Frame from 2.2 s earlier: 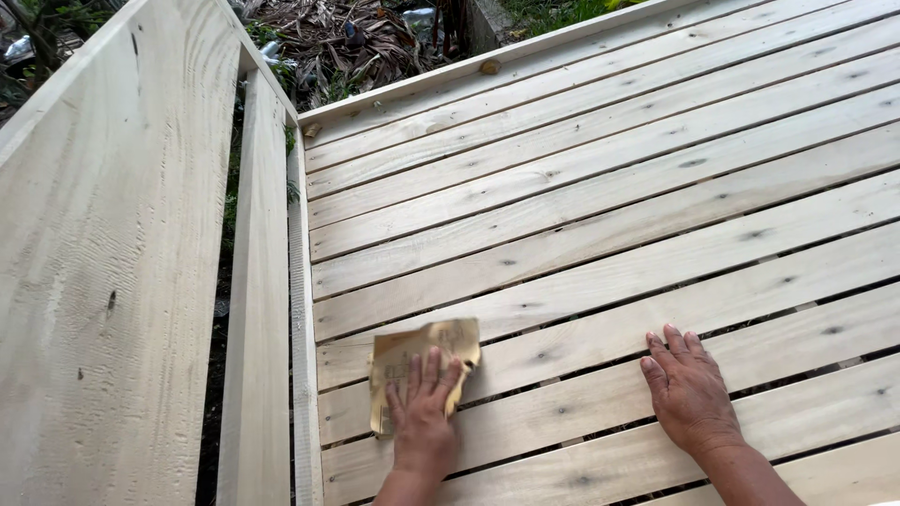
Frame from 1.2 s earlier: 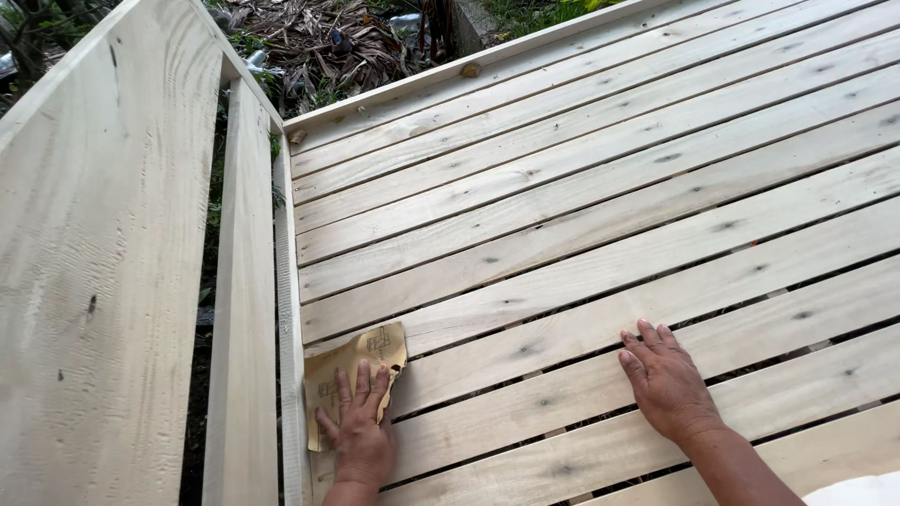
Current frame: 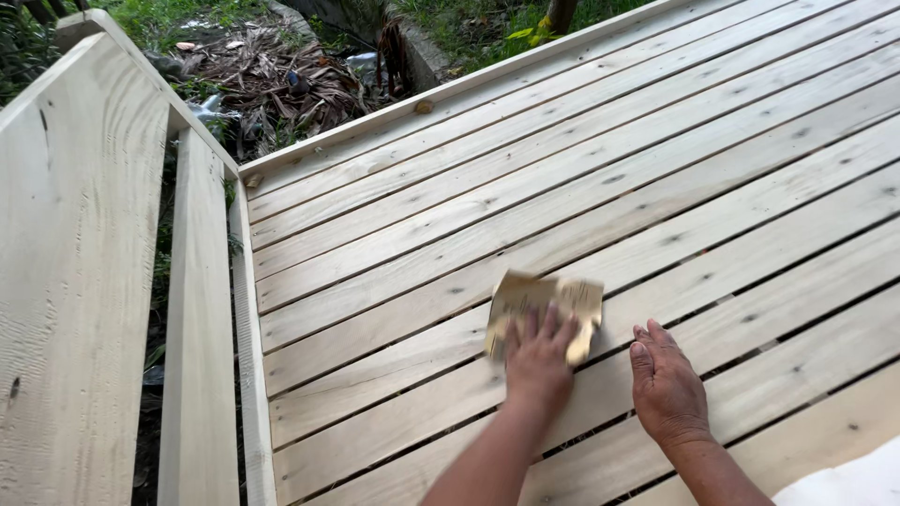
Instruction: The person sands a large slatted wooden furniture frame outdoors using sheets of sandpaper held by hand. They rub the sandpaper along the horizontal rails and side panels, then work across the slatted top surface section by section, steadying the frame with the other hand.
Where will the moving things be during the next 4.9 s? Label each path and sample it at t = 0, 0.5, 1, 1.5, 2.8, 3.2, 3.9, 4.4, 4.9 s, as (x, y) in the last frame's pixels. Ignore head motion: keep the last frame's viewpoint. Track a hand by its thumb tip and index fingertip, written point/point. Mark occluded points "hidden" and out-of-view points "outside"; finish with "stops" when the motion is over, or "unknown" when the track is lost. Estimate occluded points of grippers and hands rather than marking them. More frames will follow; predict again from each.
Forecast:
tan sandpaper sheet: (544, 316) (495, 356) (343, 394) (331, 390) (476, 331) (447, 252) (563, 362) (600, 345) (631, 306)
left hand: (554, 368)/(570, 328) (509, 409)/(524, 360) (371, 442)/(379, 379) (369, 415)/(364, 367) (486, 365)/(503, 324) (469, 276)/(473, 253) (563, 390)/(593, 352) (608, 383)/(641, 348) (638, 350)/(671, 318)
right hand: (634, 344)/(636, 329) (611, 362)/(612, 345) (593, 385)/(590, 362) (606, 387)/(601, 364) (574, 370)/(573, 343) (580, 374)/(575, 348) (661, 326)/(666, 318) (733, 330)/(723, 331) (701, 331)/(711, 328)

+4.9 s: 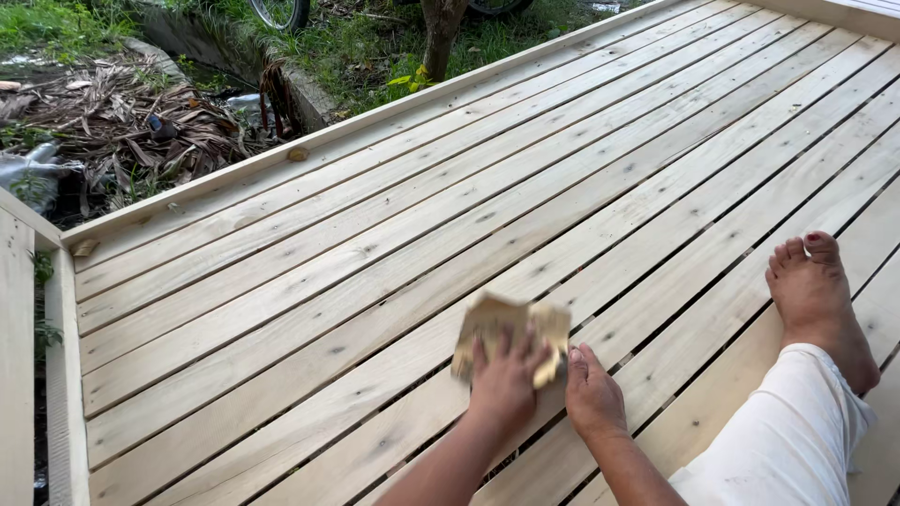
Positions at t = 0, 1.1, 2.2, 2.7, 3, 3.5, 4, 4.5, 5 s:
tan sandpaper sheet: (512, 339) (443, 365) (395, 298) (383, 320) (358, 287) (325, 274) (307, 276) (317, 277) (371, 239)
left hand: (522, 382)/(547, 345) (380, 376)/(383, 333) (310, 325)/(293, 296) (319, 343)/(300, 307) (317, 339)/(299, 307) (238, 319)/(219, 294) stops
right hand: (574, 353)/(585, 347) (462, 423)/(437, 373) (379, 339)/(358, 307) (364, 354)/(345, 336) (348, 326)/(318, 301) (321, 311)/(291, 288) (301, 318)/(269, 297) (311, 313)/(279, 292) (348, 272)/(329, 250)

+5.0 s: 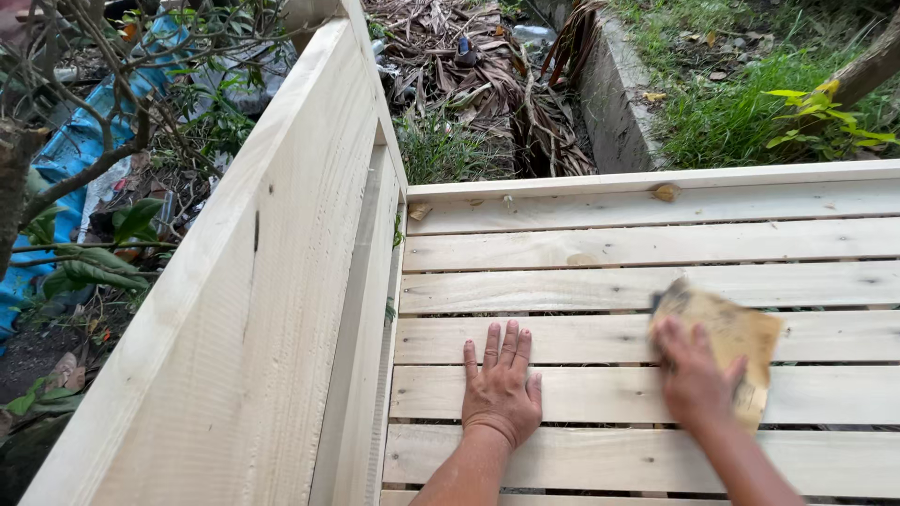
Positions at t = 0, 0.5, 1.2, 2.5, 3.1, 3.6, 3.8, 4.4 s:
tan sandpaper sheet: (716, 351) (769, 359) (694, 333) (603, 361) (637, 367) (584, 370) (595, 376) (577, 351)
left hand: (533, 377)/(522, 330) (529, 375)/(515, 327) (529, 376)/(514, 328) (529, 375)/(514, 327) (527, 374)/(515, 326) (533, 374)/(515, 324) (557, 413)/(578, 357) (574, 382)/(581, 346)
right hand: (655, 366)/(645, 329) (692, 351)/(684, 324) (646, 329)/(641, 309) (603, 386)/(579, 357) (620, 398)/(599, 364) (555, 404)/(536, 366) (575, 410)/(561, 388) (618, 464)/(650, 420)

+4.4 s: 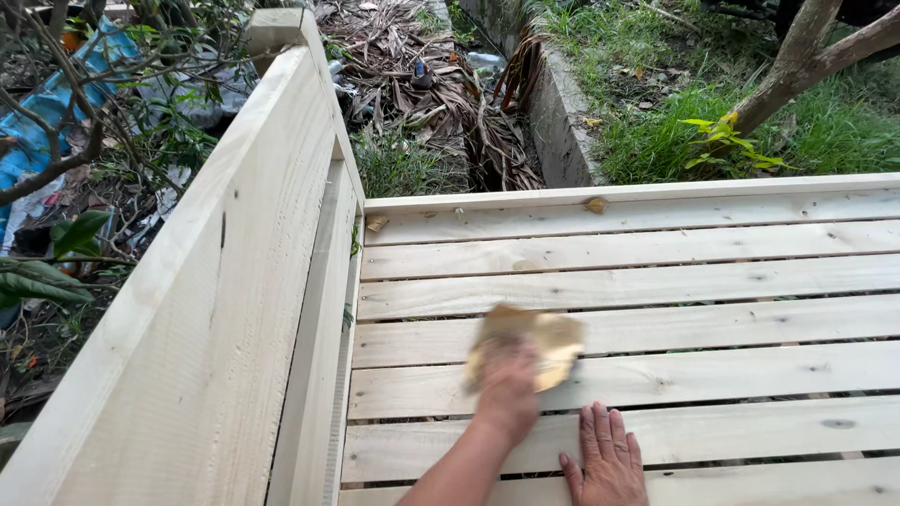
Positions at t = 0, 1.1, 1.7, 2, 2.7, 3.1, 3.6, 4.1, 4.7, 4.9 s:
tan sandpaper sheet: (523, 349) (409, 329) (491, 295) (401, 260) (473, 247) (398, 251) (461, 241) (457, 247) (460, 265) (458, 271)
left hand: (521, 378)/(527, 344) (430, 341)/(424, 324) (496, 309)/(514, 291) (437, 252)/(435, 239) (482, 246)/(485, 229) (424, 249)/(429, 235) (472, 257)/(478, 234) (472, 263)/(474, 239) (471, 278)/(485, 251) (474, 284)/(482, 259)
right hand: (563, 452)/(589, 409) (537, 426)/(551, 380) (528, 406)/(550, 360) (519, 390)/(542, 345) (508, 375)/(528, 328) stops

